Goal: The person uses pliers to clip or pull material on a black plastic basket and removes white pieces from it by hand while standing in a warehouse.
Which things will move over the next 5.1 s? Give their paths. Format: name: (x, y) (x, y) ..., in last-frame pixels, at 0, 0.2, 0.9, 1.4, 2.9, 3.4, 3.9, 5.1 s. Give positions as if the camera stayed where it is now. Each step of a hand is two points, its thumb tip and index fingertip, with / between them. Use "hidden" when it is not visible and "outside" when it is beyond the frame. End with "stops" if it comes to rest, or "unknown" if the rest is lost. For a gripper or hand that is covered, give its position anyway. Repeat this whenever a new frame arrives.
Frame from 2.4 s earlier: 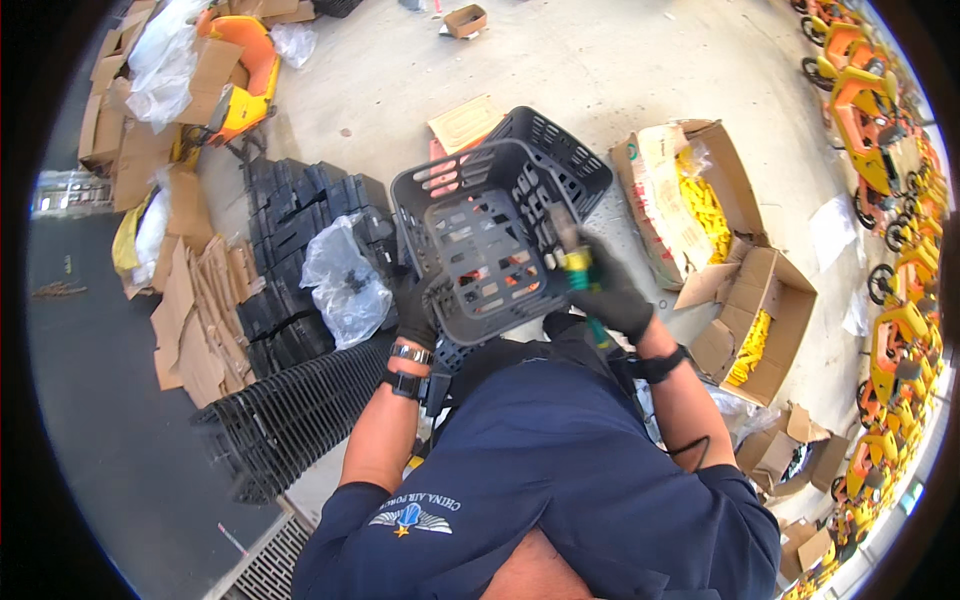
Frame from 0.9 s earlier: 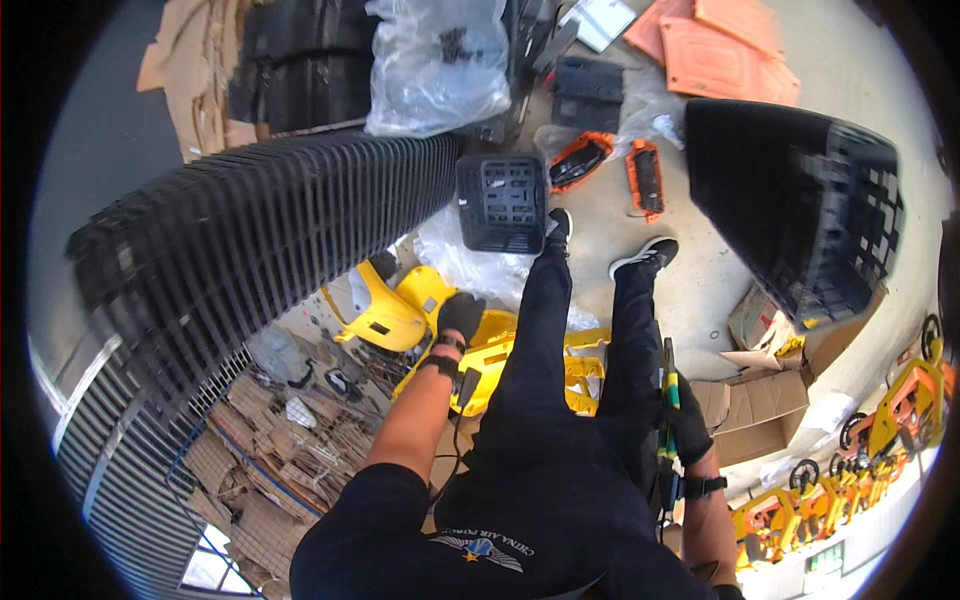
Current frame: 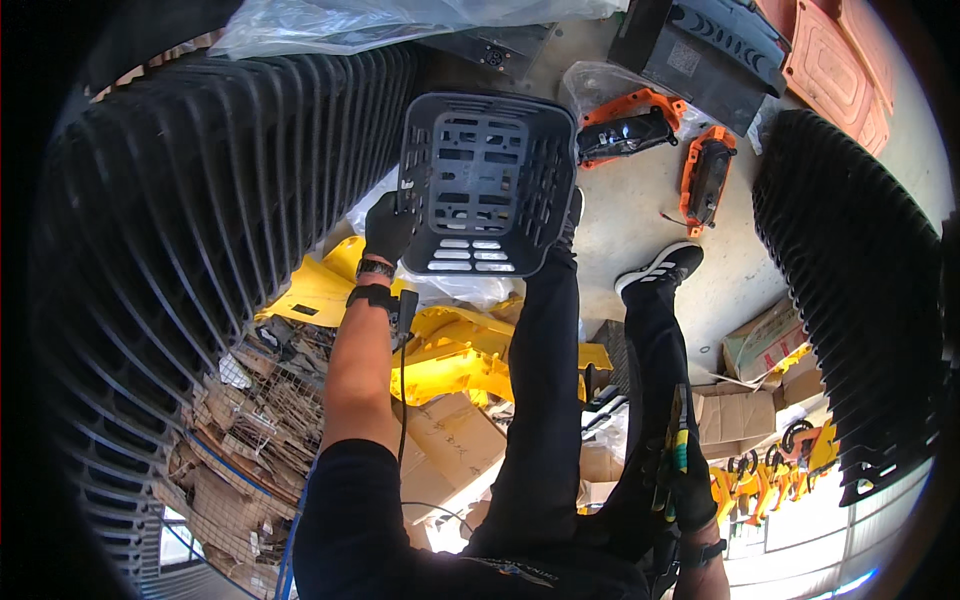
green and yellow pliers: (679, 438) (688, 450) outside hidden outside outside hidden hidden
black plastic basket: (485, 183) (482, 200) (843, 579) hidden outside (827, 557) (772, 499) hidden
left hand: (416, 202)/(415, 200) (403, 229)/(408, 215) unknown
right hand: (668, 470)/(675, 437) (675, 482)/(683, 441) outside unknown

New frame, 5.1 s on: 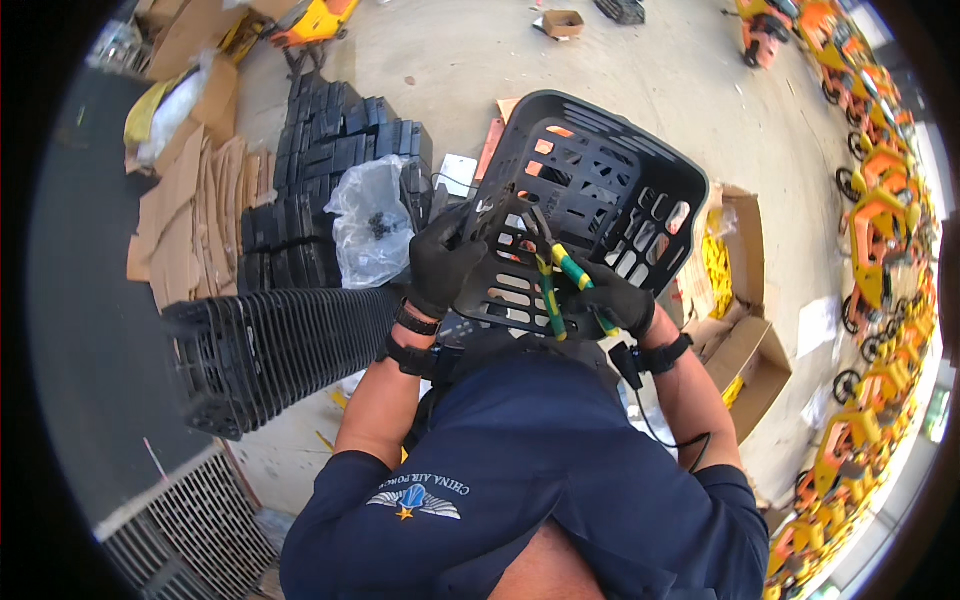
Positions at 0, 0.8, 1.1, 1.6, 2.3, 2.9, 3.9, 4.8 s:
green and yellow pliers: (552, 258) (588, 260) (585, 260) (589, 272) (588, 284) (387, 236) (692, 345) (690, 370)
black plastic basket: (582, 213) (617, 262) (615, 263) (617, 270) (534, 253) (493, 312) (610, 177) (614, 183)
left hand: (484, 246)/(484, 220) (510, 269)/(513, 246) (508, 272)/(512, 253) (508, 270)/(512, 247) (480, 260)/(474, 251) (454, 320)/(447, 301) (538, 202)/(539, 198) (569, 205)/(557, 193)
right hand: (575, 301)/(555, 260) (616, 309)/(594, 258) (612, 305)/(593, 250) (595, 314)/(581, 268) (596, 336)/(581, 280) (399, 245)/(395, 250) (696, 359)/(687, 347) (695, 380)/(684, 373)

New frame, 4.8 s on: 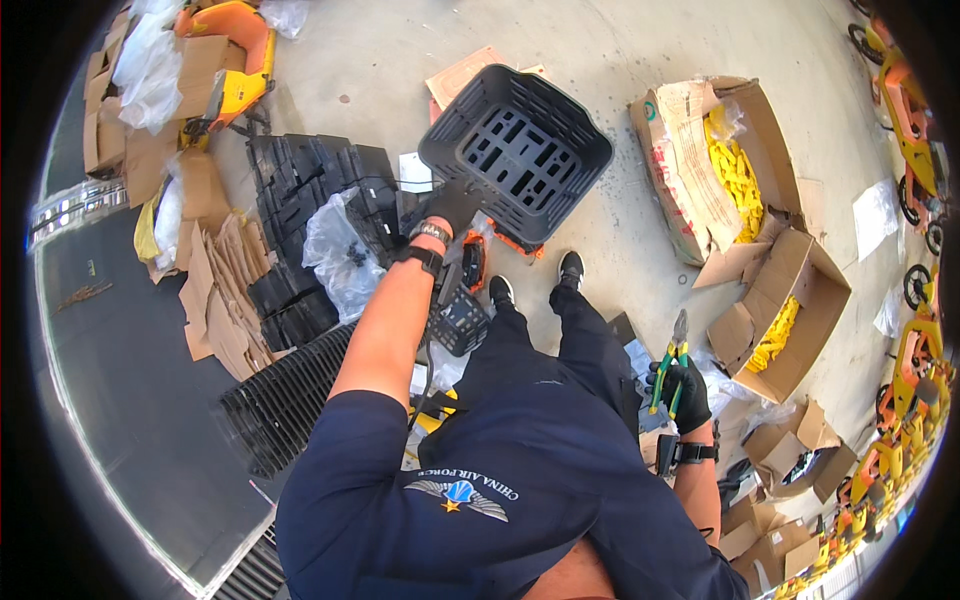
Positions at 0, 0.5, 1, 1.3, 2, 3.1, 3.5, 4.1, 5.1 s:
green and yellow pliers: (675, 352) (677, 338) (624, 304) (580, 319) (545, 342) (485, 332) (454, 331) (456, 332) (516, 241)
black plastic basket: (516, 154) (492, 156) stops
black plastic basket: (459, 319) (459, 319) (459, 319) (459, 319) (468, 317) (456, 314) (464, 315) (464, 315) (422, 308)
left hand: (483, 194)/(473, 182) (457, 204)/(460, 203) (455, 396)/(447, 384) (472, 385)/(466, 385) (464, 339)/(464, 340) (448, 348)/(446, 340) (440, 347)/(436, 341) (432, 341)/(433, 340) (403, 336)/(409, 336)
right hand: (678, 367)/(670, 355) (682, 355)/(673, 344) (629, 322)/(626, 304) (582, 338)/(586, 330) (542, 360)/(547, 346) (500, 352)/(497, 336) (470, 351)/(465, 335) (478, 350)/(464, 341) (534, 269)/(515, 250)

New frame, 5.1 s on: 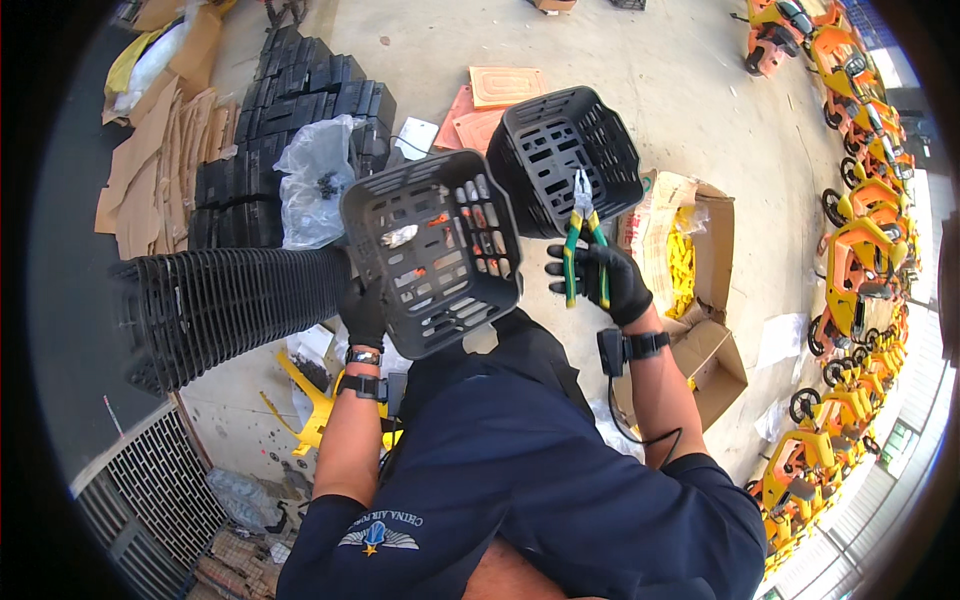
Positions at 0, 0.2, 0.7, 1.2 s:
green and yellow pliers: (583, 220) (588, 233) (583, 278) (581, 288)
black plastic basket: (432, 252) (415, 259) (407, 261) (399, 266)
left hand: (384, 278)/(385, 281) (366, 287)/(368, 284) (364, 293)/(364, 291) (359, 296)/(356, 291)
right hand: (597, 247)/(571, 229) (595, 258)/(577, 245) (590, 297)/(577, 290) (585, 308)/(574, 299)

